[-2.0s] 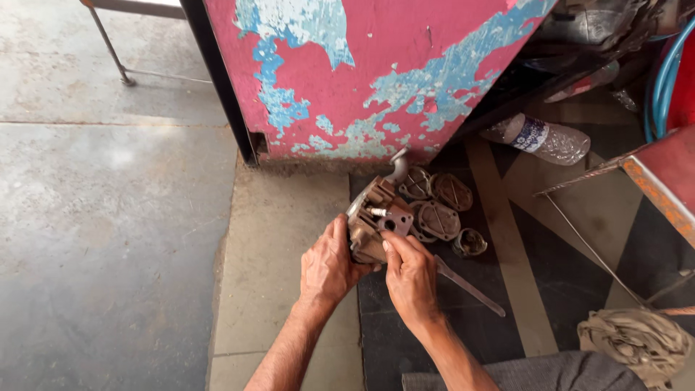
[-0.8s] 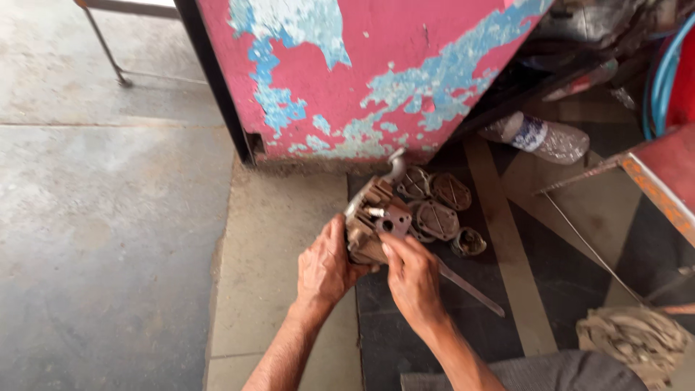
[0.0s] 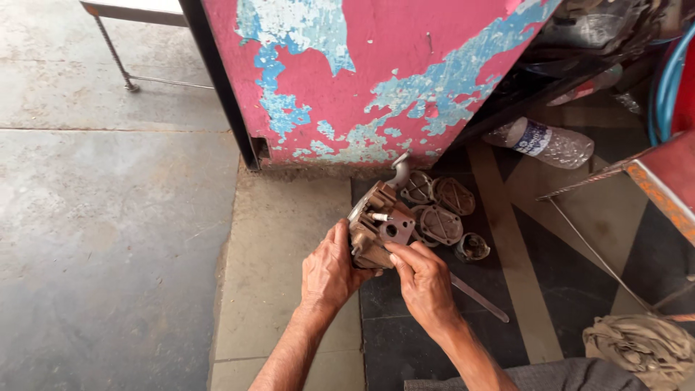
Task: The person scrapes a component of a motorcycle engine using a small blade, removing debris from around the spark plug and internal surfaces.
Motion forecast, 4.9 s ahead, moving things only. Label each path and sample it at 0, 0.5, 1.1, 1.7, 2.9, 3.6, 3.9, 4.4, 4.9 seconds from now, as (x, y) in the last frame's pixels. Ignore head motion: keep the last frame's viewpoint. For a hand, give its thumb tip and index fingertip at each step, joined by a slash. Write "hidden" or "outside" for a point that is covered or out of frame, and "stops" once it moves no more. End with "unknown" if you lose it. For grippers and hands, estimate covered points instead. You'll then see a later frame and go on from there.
small flat scraper blade: (384, 245) (383, 244) (378, 232) (383, 254) (373, 248) (386, 264) (379, 262) (379, 261) (374, 258)
right hand: (393, 254)/(386, 242) (392, 254)/(386, 241) (388, 243)/(381, 230) (393, 266)/(386, 252) (379, 258)/(375, 246) (396, 275)/(387, 259) (390, 271)/(380, 259) (388, 271)/(380, 255) (383, 271)/(374, 255)

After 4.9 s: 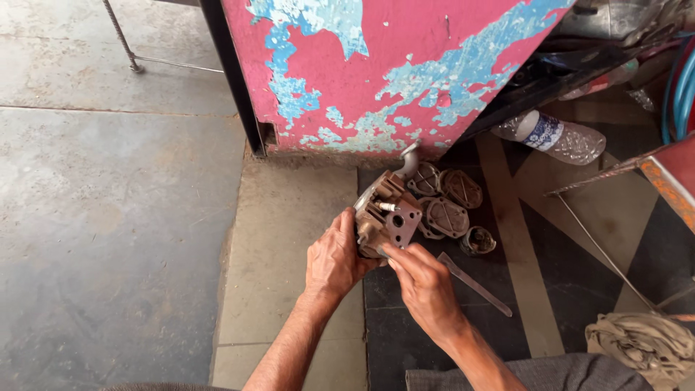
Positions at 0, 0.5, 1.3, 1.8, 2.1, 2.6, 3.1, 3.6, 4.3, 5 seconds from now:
small flat scraper blade: (381, 249) (379, 249) (372, 243) (380, 251) (380, 250) (376, 244) (383, 251) (373, 245) (372, 244) (398, 256)
right hand: (390, 262)/(382, 246) (391, 264)/(383, 247) (381, 258)/(374, 241) (389, 264)/(382, 246) (389, 262)/(381, 244) (385, 256)/(378, 240) (394, 260)/(384, 246) (385, 256)/(377, 241) (380, 251)/(373, 237) (407, 267)/(399, 254)

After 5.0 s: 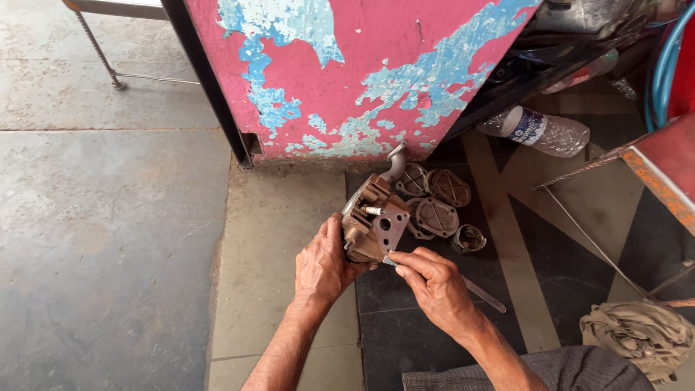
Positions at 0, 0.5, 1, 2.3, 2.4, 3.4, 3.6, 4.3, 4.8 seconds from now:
small flat scraper blade: (389, 260) (389, 260) (376, 255) (382, 259) (382, 251) (378, 244) (379, 240) (378, 247) (376, 237)
right hand: (398, 270)/(390, 257) (398, 271)/(388, 257) (384, 265)/(373, 252) (390, 266)/(381, 251) (389, 261)/(383, 247) (384, 256)/(379, 241) (383, 255)/(378, 240) (384, 257)/(378, 242) (383, 248)/(378, 232)

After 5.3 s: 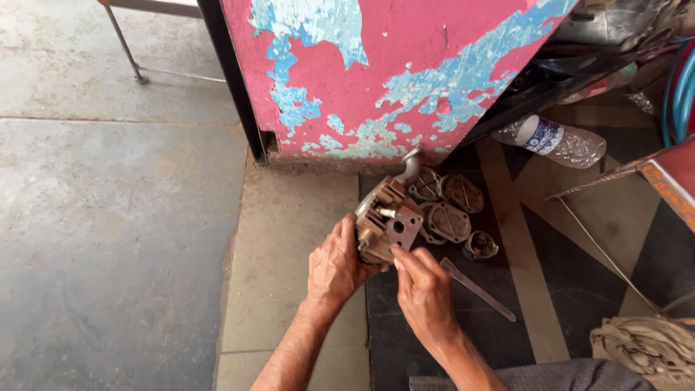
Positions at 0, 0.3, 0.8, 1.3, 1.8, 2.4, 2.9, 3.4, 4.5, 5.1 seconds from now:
small flat scraper blade: (392, 250) (393, 258) (385, 244) (385, 252) (379, 242) (380, 241) (382, 246) (379, 241) stops
right hand: (398, 261)/(394, 246) (399, 268)/(393, 253) (393, 257)/(387, 243) (391, 264)/(384, 247) (386, 255)/(381, 241) (389, 256)/(384, 239) (389, 258)/(383, 242) (386, 253)/(381, 239) stops

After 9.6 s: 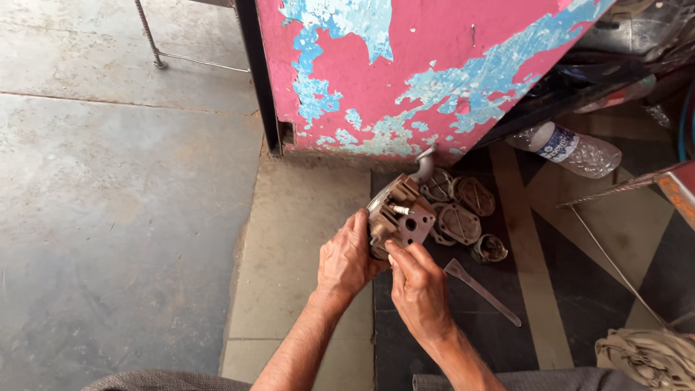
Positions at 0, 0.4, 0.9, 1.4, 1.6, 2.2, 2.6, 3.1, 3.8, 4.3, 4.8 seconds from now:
small flat scraper blade: (387, 244) (385, 243) (411, 249) (445, 254) (444, 252) (421, 272) (421, 263) (418, 259) (393, 245) stops
right hand: (393, 257)/(387, 240) (390, 256)/(387, 241) (419, 262)/(413, 245) (446, 266)/(446, 248) (447, 266)/(448, 247) (432, 281)/(423, 273) (429, 273)/(423, 258) (422, 267)/(417, 254) (395, 253)/(393, 241) (399, 248)/(397, 235) (396, 250)/(394, 235)

